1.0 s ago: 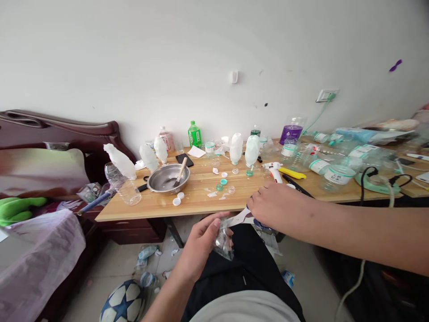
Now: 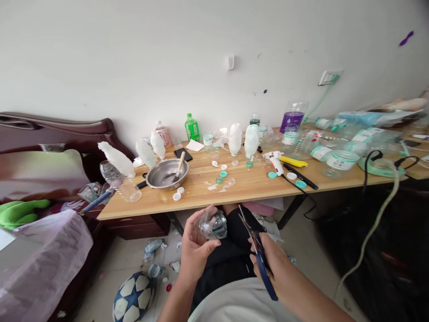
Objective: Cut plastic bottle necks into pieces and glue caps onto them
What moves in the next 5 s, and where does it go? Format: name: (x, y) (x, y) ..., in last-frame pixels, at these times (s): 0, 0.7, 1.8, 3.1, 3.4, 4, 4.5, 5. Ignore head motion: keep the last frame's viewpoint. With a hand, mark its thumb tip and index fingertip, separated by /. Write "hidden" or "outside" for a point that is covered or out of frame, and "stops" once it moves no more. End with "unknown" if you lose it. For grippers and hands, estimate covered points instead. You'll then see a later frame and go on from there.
blue-handled scissors: (250, 239) (258, 260) (262, 263) (267, 268) (269, 275) (270, 274) (273, 278) (275, 278)
clear cut plastic bottle section: (213, 224) (222, 234) (224, 243) (235, 262) (241, 264) (237, 257) (246, 267) (239, 264)
left hand: (219, 240)/(204, 211) (233, 247)/(210, 224) (234, 253)/(216, 225) (252, 281)/(229, 246) (256, 283)/(234, 246) (242, 268)/(232, 242) (251, 282)/(240, 251) (243, 274)/(245, 262)

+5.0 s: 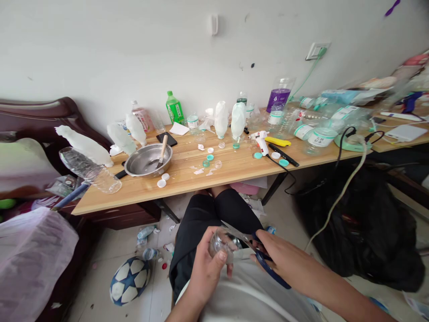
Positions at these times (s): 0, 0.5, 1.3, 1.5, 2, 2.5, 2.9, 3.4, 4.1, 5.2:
clear cut plastic bottle section: (223, 244) (224, 244) (222, 236) (225, 239) (222, 239) (221, 238) (214, 236) (220, 240) stops
left hand: (226, 254)/(229, 241) (219, 247)/(231, 242) (209, 231)/(219, 220) (227, 257)/(219, 221) (236, 252)/(218, 222) (233, 251)/(217, 222) (216, 243)/(207, 223) (217, 243)/(216, 227) (214, 237)/(216, 224) (212, 232)/(222, 226)
right hand: (257, 257)/(261, 255) (256, 256)/(261, 255) (253, 259)/(257, 252) (250, 267)/(257, 259) (245, 263)/(255, 259) (248, 255)/(263, 261) (250, 257)/(261, 259) (248, 261)/(257, 256) (257, 266)/(256, 251) (249, 255)/(263, 259)

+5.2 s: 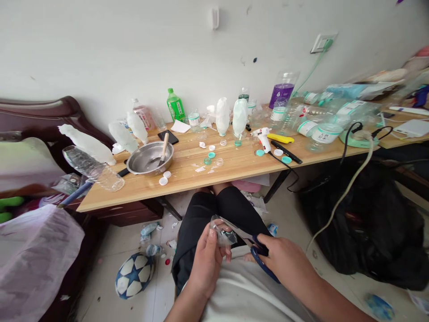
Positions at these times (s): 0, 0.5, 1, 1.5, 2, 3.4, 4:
blue-handled scissors: (255, 246) (255, 250) (255, 254) (253, 254) (259, 243) (246, 257) (246, 254)
clear cut plastic bottle section: (223, 234) (225, 235) (224, 241) (222, 244) (223, 239) (217, 225) (212, 224)
left hand: (213, 229)/(223, 223) (212, 236)/(219, 223) (213, 236)/(225, 235) (209, 230)/(225, 235) (208, 226)/(226, 229) (213, 229)/(210, 211) (213, 230)/(204, 211)
right hand: (250, 251)/(264, 256) (255, 263)/(260, 254) (248, 261)/(261, 257) (245, 260)/(260, 261) (259, 252)/(263, 251) (239, 270)/(253, 269) (244, 265)/(253, 265)

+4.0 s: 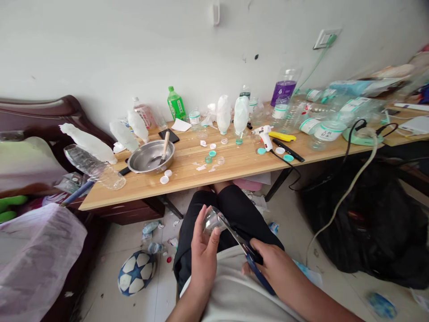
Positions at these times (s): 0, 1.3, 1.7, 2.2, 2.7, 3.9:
left hand: (215, 228)/(205, 209) (223, 229)/(211, 210) (219, 228)/(213, 211) (218, 226)/(210, 209) (217, 224)/(214, 209) (223, 228)/(214, 212)
right hand: (246, 263)/(255, 263) (252, 261)/(255, 257) (251, 271)/(256, 263) (244, 267)/(257, 263) (246, 262)/(258, 262) (238, 261)/(251, 261)

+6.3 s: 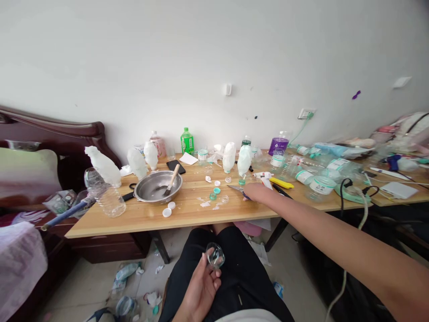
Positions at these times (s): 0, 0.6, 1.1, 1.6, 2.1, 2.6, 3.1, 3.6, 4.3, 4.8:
clear cut plastic bottle section: (214, 257) (210, 243) (206, 241) (206, 242) (227, 254) (242, 270) (232, 262) (220, 257) (244, 278) (259, 296)
green bottle neck piece: (212, 197) (212, 197) (212, 197) (218, 215) (228, 249) (237, 263) (238, 265) (236, 262) (231, 273) (242, 285)
left hand: (205, 252)/(212, 248) (203, 244)/(214, 238) (195, 241)/(204, 230) (195, 239)/(201, 227) (215, 257)/(216, 236) (240, 277)/(234, 251) (217, 261)/(218, 243) (207, 253)/(213, 241) (235, 287)/(232, 258) (250, 301)/(249, 273)

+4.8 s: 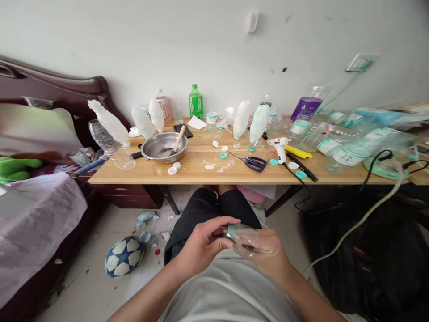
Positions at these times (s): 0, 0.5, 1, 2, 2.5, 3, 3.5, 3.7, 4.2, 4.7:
clear cut plastic bottle section: (247, 241) (236, 248) (225, 238) (199, 215) (196, 213) (198, 197) (212, 206) (216, 208) (229, 211) (233, 218)
green bottle neck piece: (233, 233) (225, 241) (218, 233) hidden hidden (233, 145) stops
clear bottle neck piece: (237, 146) (237, 146) (237, 146) hidden hidden (222, 183) (221, 211) (222, 212) (218, 206) (222, 214)
left hand: (237, 243)/(241, 224) (235, 256)/(240, 234) (221, 249)/(225, 223) (193, 212)/(199, 212) (190, 207)/(195, 205) (192, 199)/(192, 185) (212, 206)/(213, 188) (205, 201)/(215, 189) (216, 214)/(219, 194) (222, 221)/(224, 203)
right hand: (236, 244)/(237, 255) (234, 255)/(228, 255) (224, 247)/(222, 246) (225, 149)/(226, 144) (226, 156)/(226, 151) (223, 188)/(219, 180) (227, 212)/(219, 208) (226, 218)/(217, 216) (230, 218)/(222, 215) (231, 223)/(224, 222)

